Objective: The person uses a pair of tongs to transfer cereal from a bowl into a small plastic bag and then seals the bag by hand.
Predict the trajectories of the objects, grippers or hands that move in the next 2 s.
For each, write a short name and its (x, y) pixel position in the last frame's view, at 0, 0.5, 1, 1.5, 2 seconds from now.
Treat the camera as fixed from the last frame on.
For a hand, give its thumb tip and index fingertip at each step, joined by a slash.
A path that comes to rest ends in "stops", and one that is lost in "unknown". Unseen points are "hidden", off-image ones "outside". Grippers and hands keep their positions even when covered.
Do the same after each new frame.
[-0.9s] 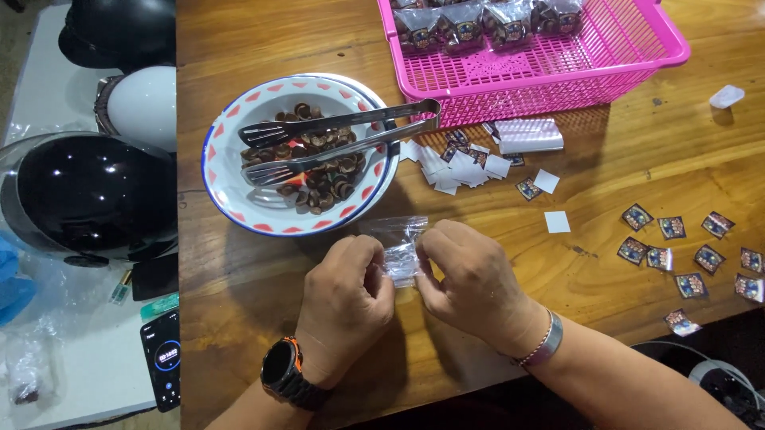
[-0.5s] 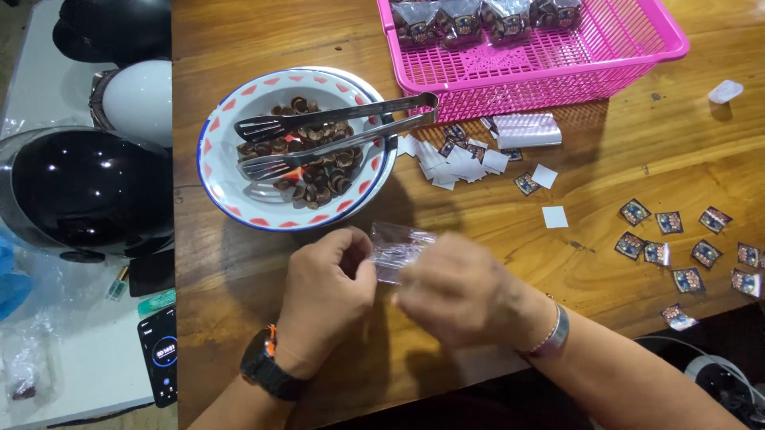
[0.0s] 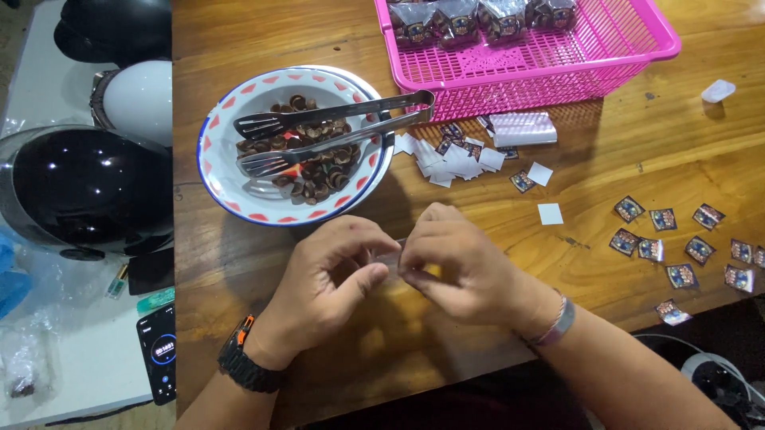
small clear plastic bag: (390, 258) (410, 343) (395, 374) (397, 386) (395, 366)
left hand: (385, 267)/(396, 255) (383, 301)/(385, 316) (395, 319)/(386, 334) (400, 331)/(388, 347) (374, 320)/(368, 337)
right hand: (404, 274)/(406, 279) (443, 324)/(441, 329) (475, 387)/(405, 389) (484, 402)/(394, 396) (421, 318)/(404, 333)

